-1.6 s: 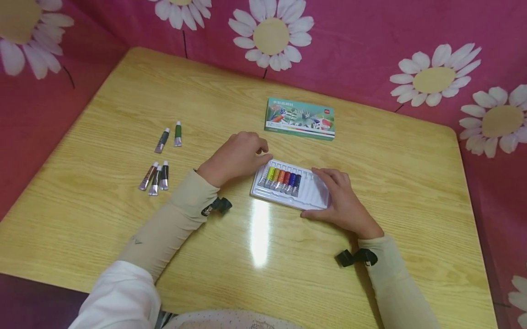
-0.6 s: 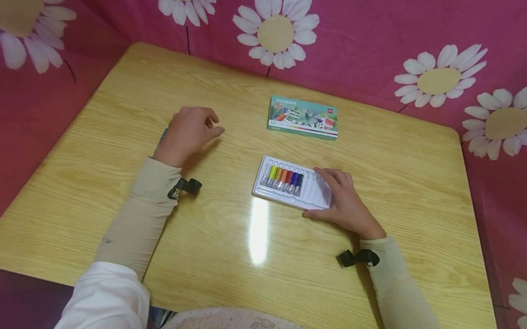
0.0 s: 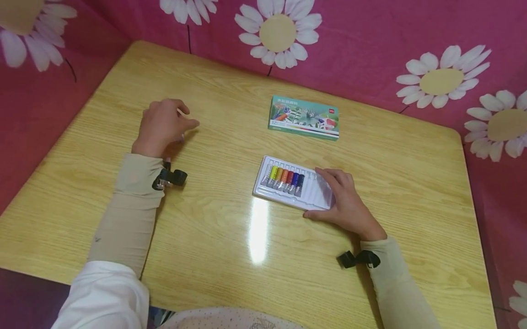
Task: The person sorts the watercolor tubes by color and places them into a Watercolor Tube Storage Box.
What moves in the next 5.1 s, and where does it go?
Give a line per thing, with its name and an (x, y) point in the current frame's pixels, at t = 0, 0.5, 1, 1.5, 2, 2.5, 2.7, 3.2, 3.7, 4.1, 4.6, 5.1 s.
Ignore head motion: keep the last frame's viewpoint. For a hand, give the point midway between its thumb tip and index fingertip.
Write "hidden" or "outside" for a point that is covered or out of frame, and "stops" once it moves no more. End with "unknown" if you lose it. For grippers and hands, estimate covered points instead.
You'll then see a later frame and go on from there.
green paint tube: hidden (184, 136) (191, 128) (191, 129) (198, 133) (211, 137) (214, 139) (227, 140) (238, 142) (250, 144) (268, 150) (289, 154)
left hand: (201, 119) (196, 125) (200, 128) (200, 129) (209, 131) (222, 135) (224, 136) (236, 136) (248, 139) (260, 140) (278, 148) (297, 155)

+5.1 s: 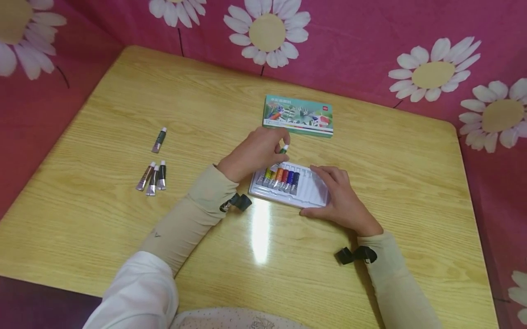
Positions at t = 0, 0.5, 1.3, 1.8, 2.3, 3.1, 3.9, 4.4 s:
green paint tube: (282, 153) (299, 165) (302, 176) (302, 179) hidden hidden (300, 183) (300, 183)
left hand: (291, 154) (307, 163) (309, 175) (310, 177) (310, 178) (306, 183) (273, 158) (241, 143)

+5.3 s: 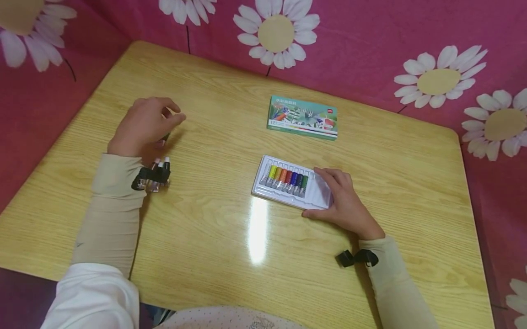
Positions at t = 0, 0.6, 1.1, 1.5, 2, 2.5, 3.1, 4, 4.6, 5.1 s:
dark green paint tube: (164, 139) (164, 139) (165, 137) (167, 137) (168, 137) (168, 139) (168, 138) (171, 140) (173, 140) (186, 138)
left hand: (190, 117) (170, 123) (175, 128) (180, 130) (183, 131) (181, 131) (181, 132) (185, 133) (188, 133) (196, 129)

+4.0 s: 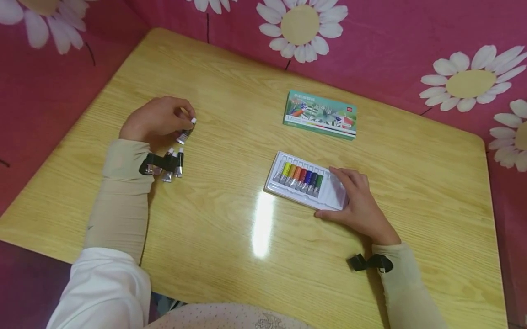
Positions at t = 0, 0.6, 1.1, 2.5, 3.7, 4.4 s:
dark green paint tube: (186, 132) (188, 132) (202, 130) (238, 141) (305, 162) (327, 178)
left hand: (200, 125) (203, 125) (211, 121) (248, 135) (314, 159) (337, 173)

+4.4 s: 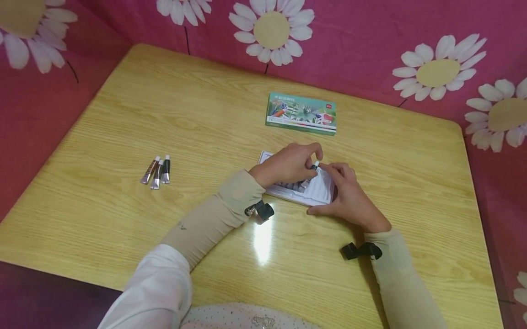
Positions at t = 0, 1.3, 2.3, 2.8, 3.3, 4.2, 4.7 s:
left hand: (319, 168) (315, 176) (314, 180) (307, 175) (284, 162) (234, 152) (194, 150)

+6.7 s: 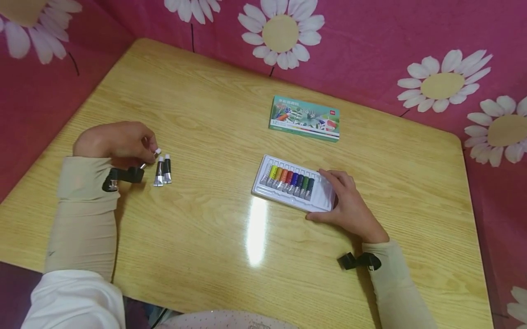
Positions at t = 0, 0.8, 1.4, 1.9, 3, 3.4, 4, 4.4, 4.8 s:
brown paint tube: (151, 158) (164, 148) (197, 141) (230, 148) (286, 165) (299, 172) (317, 178) (318, 182) (319, 187)
left hand: (162, 160) (177, 150) (207, 144) (240, 147) (299, 164) (311, 169) (325, 174) (328, 180) (325, 181)

